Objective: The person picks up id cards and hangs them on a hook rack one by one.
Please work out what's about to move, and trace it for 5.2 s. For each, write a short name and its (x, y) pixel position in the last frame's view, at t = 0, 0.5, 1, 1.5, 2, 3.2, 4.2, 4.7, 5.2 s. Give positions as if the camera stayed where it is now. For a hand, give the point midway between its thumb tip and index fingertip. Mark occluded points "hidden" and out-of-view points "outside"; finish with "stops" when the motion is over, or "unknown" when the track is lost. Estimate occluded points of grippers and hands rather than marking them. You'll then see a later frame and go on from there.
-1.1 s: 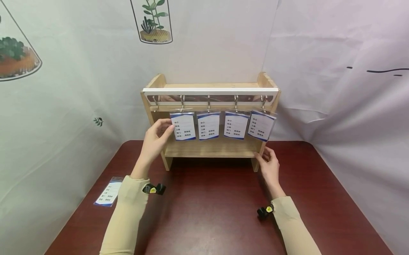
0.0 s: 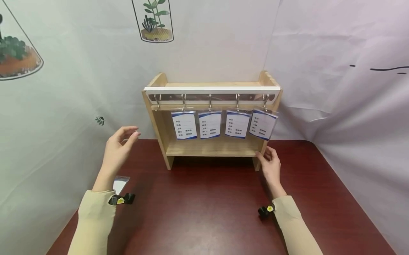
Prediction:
left hand: (133, 131) (118, 141) (93, 154) (85, 161) (94, 168) (108, 172) (112, 177) stops

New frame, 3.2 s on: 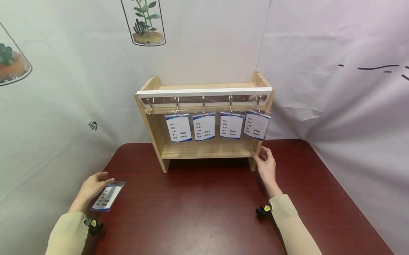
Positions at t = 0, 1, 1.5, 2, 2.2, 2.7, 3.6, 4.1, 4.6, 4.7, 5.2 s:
blue and white ID card: (108, 196) (107, 196) (106, 196) (108, 195) (107, 195) (106, 195) (105, 193) (107, 187) (105, 173) (104, 170) (100, 155)
left hand: (103, 178) (107, 182) (107, 183) (107, 184) (107, 185) (106, 185) (107, 180) (109, 175) (111, 158) (111, 154) (108, 134)

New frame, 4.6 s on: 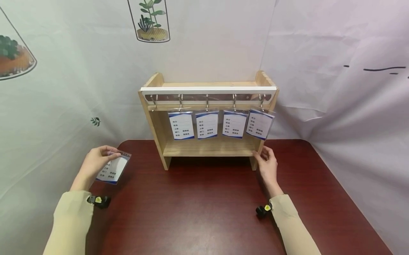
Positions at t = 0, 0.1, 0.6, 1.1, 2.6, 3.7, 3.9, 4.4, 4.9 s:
blue and white ID card: (112, 168) (114, 164) (117, 146) (125, 132) (154, 126) stops
left hand: (113, 154) (114, 150) (111, 130) (116, 118) (145, 110) stops

